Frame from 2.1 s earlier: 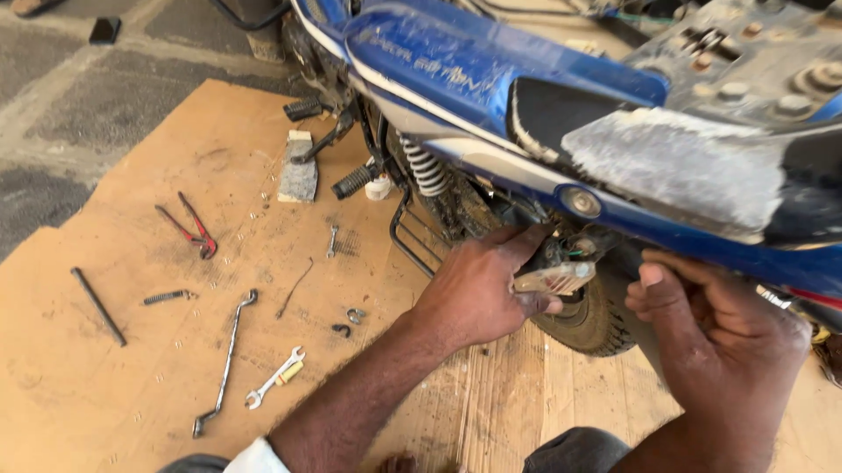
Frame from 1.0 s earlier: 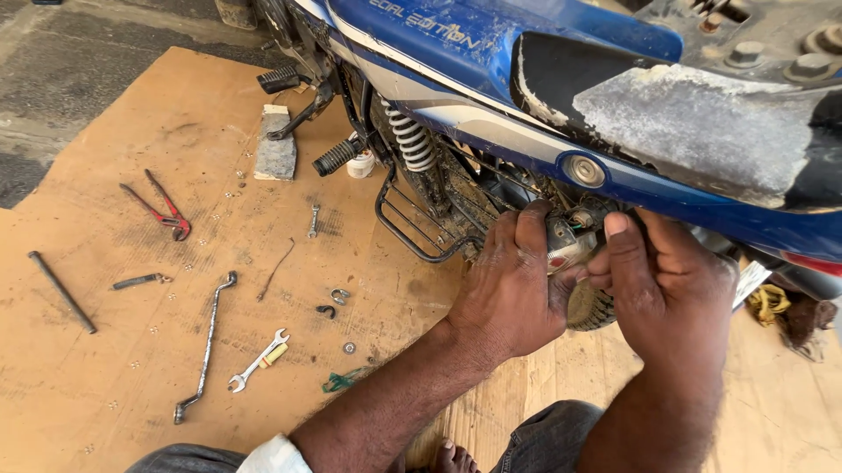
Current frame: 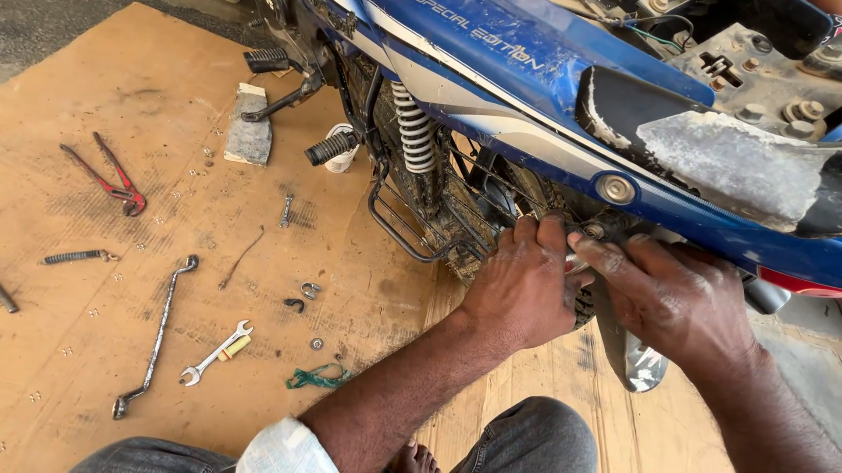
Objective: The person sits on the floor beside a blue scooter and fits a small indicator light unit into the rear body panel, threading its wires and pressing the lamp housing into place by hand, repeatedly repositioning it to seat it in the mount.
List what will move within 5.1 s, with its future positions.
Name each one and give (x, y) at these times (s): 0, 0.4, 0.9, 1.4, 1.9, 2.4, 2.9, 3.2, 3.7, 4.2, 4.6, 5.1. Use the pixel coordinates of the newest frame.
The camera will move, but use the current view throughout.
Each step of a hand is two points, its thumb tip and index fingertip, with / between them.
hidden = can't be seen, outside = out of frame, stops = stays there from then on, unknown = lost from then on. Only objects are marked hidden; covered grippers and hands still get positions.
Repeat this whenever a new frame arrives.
clear-lens indicator light unit: (571, 256) (571, 259) (577, 251) (573, 249) (574, 262) (576, 265) (565, 273) (569, 271) (573, 266) (569, 270) (570, 271) (590, 270)
left hand: (581, 285)/(546, 232) (582, 287)/(546, 230) (577, 284)/(549, 222) (579, 279)/(560, 216) (581, 217)/(580, 235) (598, 210)/(594, 213) (586, 218)/(586, 225) (579, 228)/(583, 224) (602, 306)/(577, 220) (603, 311)/(567, 222) (613, 310)/(579, 220) (618, 308)/(591, 221)
right hand: (610, 277)/(580, 242) (614, 273)/(583, 243) (618, 240)/(602, 201) (630, 257)/(602, 207) (604, 255)/(631, 236) (622, 259)/(650, 259) (600, 253)/(619, 268) (590, 253)/(606, 263) (642, 250)/(620, 253) (623, 255)/(590, 251) (602, 249)/(582, 231) (660, 255)/(593, 211)

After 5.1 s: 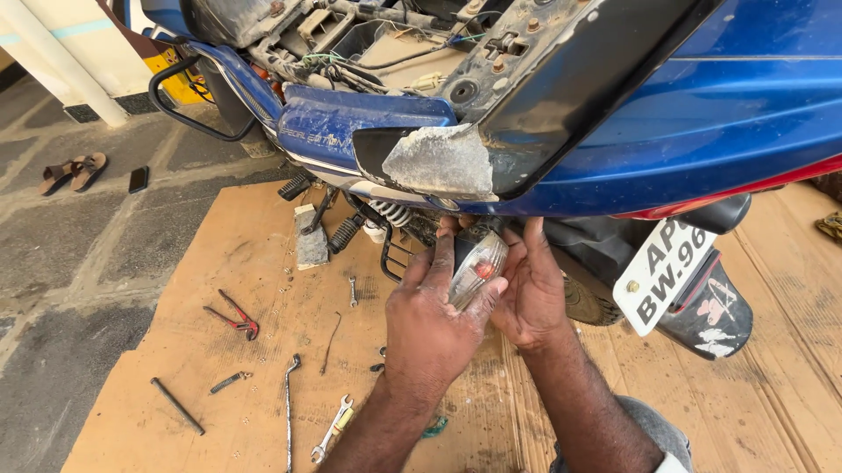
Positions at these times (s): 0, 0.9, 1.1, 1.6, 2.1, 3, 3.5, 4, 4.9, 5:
clear-lens indicator light unit: (476, 263) (470, 270) (465, 269) (471, 279) (476, 272) (470, 270) (474, 269) (481, 273) (471, 270) (473, 274)
left hand: (506, 287)/(446, 225) (492, 276)/(459, 236) (485, 250)/(466, 239) (452, 252)/(450, 251) (500, 299)/(459, 238) (488, 287)/(461, 243) (470, 264)/(472, 248) (469, 257)/(473, 246) (484, 295)/(453, 227) (508, 302)/(467, 232)
right hand: (544, 218)/(472, 208) (496, 246)/(485, 222) (490, 249)/(478, 228) (478, 248)/(471, 236) (484, 242)/(481, 228) (486, 243)/(480, 231) (474, 277)/(473, 227) (477, 279)/(477, 228) (499, 258)/(512, 233) (491, 246)/(495, 219)

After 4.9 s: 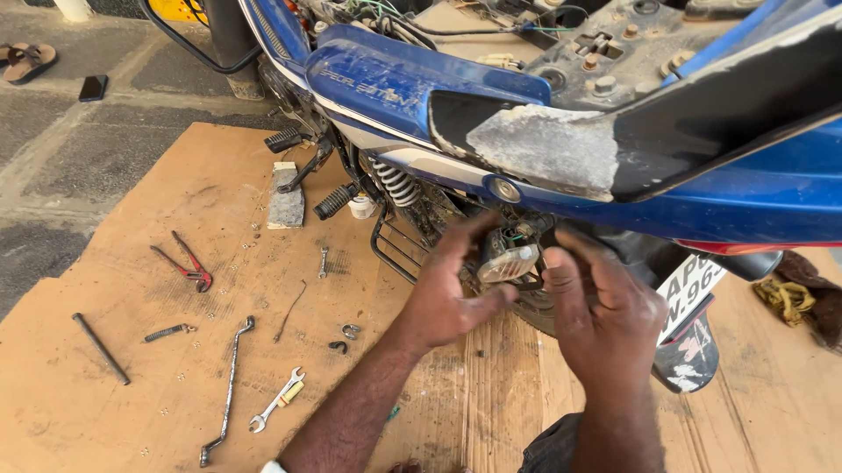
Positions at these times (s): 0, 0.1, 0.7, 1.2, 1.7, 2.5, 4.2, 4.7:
left hand: (514, 285)/(496, 210) (530, 297)/(501, 219) (518, 282)/(505, 208) (520, 282)/(510, 206) (514, 273)/(507, 212) (509, 259)/(497, 229) (514, 248)/(508, 255) (528, 277)/(482, 216)
right hand: (549, 251)/(565, 230) (538, 238)/(546, 211) (515, 233)/(518, 213) (516, 237)/(517, 205) (516, 236)/(516, 210) (521, 225)/(514, 220) (538, 337)/(541, 328) (525, 222)/(529, 198)

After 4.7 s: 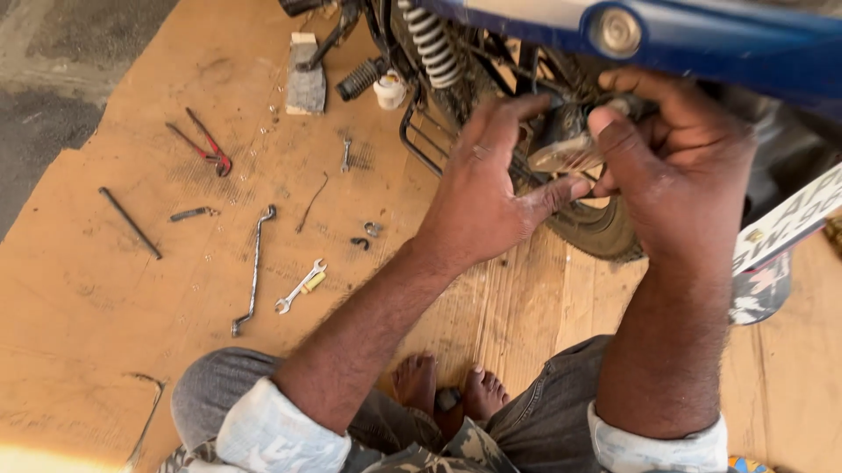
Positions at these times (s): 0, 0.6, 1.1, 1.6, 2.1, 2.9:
clear-lens indicator light unit: (566, 145) (547, 149) (547, 148) (558, 150) (569, 148) (570, 161)
left hand: (586, 185)/(541, 104) (555, 182)/(541, 97) (557, 185)/(555, 100) (548, 178)/(542, 99) (555, 183)/(543, 100) (546, 200)/(533, 128)
right hand: (598, 114)/(609, 82) (572, 139)/(581, 104) (574, 138)/(584, 113) (576, 131)/(585, 105) (611, 116)/(597, 100) (586, 102)/(595, 90)

